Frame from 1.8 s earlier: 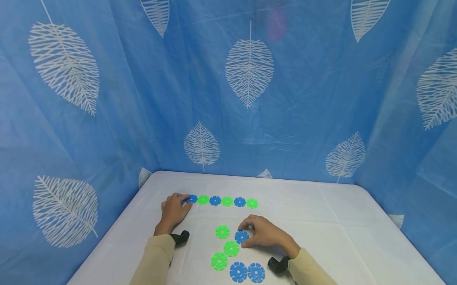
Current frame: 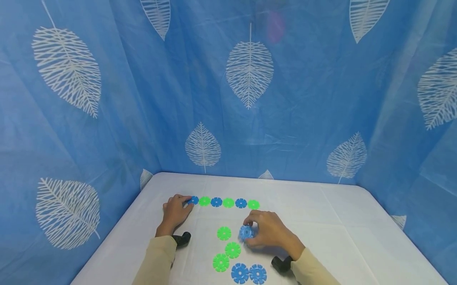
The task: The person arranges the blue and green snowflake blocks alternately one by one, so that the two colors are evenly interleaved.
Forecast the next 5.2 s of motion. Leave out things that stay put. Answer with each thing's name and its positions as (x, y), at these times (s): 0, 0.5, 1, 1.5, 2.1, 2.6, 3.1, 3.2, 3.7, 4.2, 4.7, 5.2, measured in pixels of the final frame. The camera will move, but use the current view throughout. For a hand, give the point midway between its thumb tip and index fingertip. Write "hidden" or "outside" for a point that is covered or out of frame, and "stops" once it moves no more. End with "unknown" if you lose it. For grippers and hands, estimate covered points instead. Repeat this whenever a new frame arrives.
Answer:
blue snowflake block: (246, 233) (251, 217) (259, 204) (263, 196) (266, 199) (266, 204) stops
right hand: (247, 235) (252, 220) (259, 207) (264, 198) (267, 201) (267, 206) (266, 206) (266, 206) (267, 206) (267, 204) (267, 194) (264, 189)

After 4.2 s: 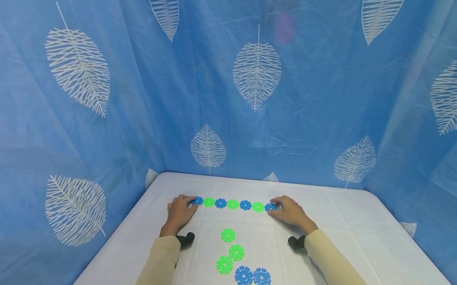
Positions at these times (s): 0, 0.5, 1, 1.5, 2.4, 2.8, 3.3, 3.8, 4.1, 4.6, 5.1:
right hand: (272, 207) (272, 197) (269, 192) (257, 204) (240, 230) (237, 245) (237, 252) stops

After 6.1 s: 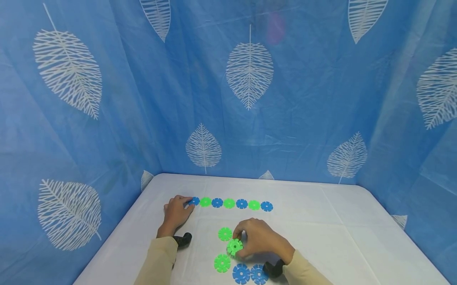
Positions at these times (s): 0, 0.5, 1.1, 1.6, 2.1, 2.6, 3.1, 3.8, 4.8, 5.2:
green snowflake block: (235, 246) (241, 231) (256, 208) (267, 195) (275, 192) (279, 195) (280, 200) (280, 205) stops
right hand: (236, 249) (242, 234) (258, 212) (270, 199) (277, 195) (281, 198) (281, 202) (282, 208) stops

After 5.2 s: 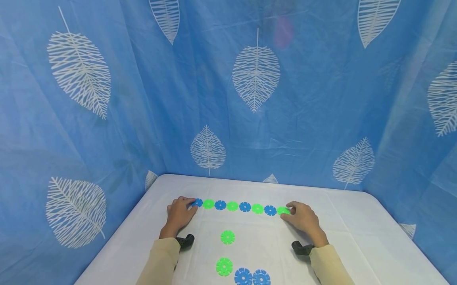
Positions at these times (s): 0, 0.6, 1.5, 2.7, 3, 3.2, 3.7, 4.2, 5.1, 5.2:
right hand: (286, 213) (280, 200) (274, 214) (266, 269) (263, 275) (262, 277) (263, 279) (264, 280) stops

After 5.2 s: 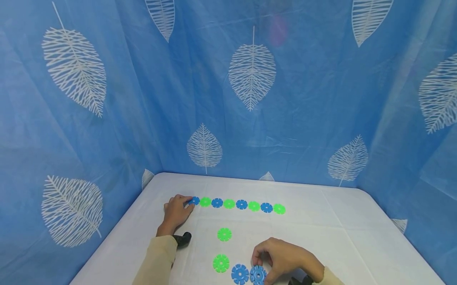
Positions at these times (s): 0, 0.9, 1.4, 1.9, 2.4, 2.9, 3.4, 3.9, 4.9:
blue snowflake block: (258, 276) (259, 275) (260, 276) (260, 272) (261, 264) (261, 251) (261, 229) (266, 212) (291, 195)
right hand: (261, 277) (259, 278) (257, 279) (260, 274) (261, 265) (263, 254) (263, 232) (269, 216) (294, 198)

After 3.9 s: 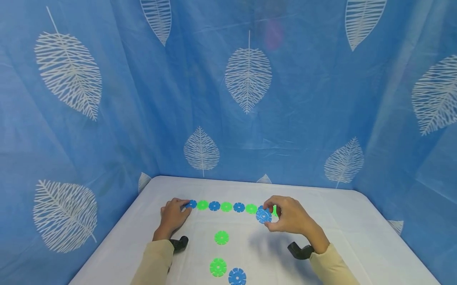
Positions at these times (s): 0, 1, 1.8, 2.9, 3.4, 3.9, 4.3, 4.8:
blue snowflake block: (264, 215) (288, 198) (293, 203) (291, 210) stops
right hand: (266, 219) (291, 201) (296, 205) (294, 214) (293, 214) (293, 215) (292, 215) (292, 211)

